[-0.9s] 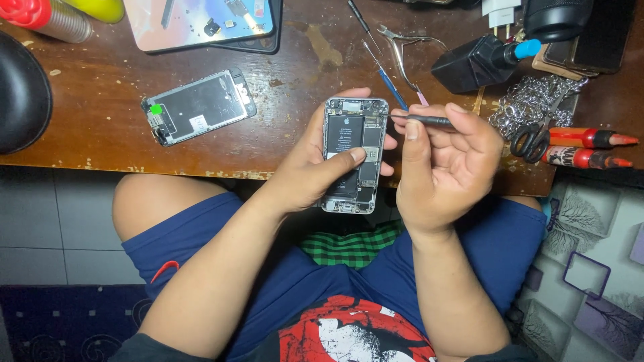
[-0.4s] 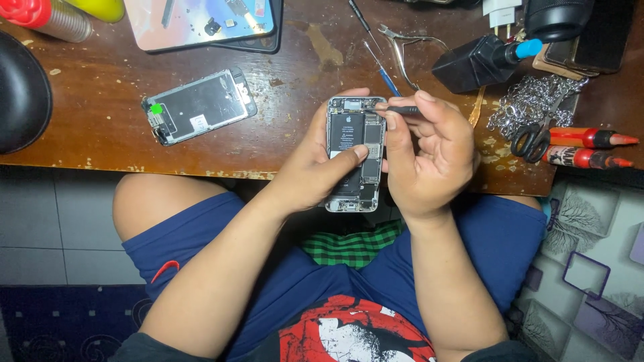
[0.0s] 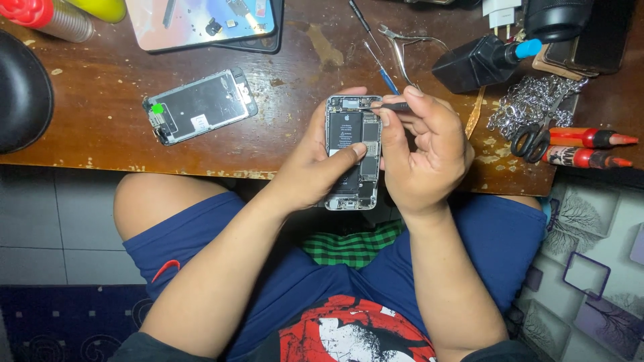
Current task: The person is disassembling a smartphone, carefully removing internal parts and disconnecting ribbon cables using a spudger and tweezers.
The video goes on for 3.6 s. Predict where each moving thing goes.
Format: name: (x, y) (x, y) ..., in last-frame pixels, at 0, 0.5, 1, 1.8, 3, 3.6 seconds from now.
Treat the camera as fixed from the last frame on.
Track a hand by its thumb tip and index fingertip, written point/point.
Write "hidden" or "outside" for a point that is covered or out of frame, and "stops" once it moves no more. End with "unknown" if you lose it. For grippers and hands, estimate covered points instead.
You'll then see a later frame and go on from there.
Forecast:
opened smartphone with exposed battery: (353, 152) (350, 146) (345, 140) (350, 144) stops
slim black precision screwdriver: (397, 106) (379, 108) (416, 101) (389, 108) (378, 107) (376, 111)
left hand: (363, 146)/(360, 92) (353, 139)/(350, 85) (352, 136)/(351, 79) (358, 142)/(359, 86) stops
right hand: (390, 114)/(412, 95) (373, 103)/(385, 96) (420, 107)/(433, 97) (386, 106)/(399, 107) (380, 112)/(384, 107) (376, 112)/(383, 105)

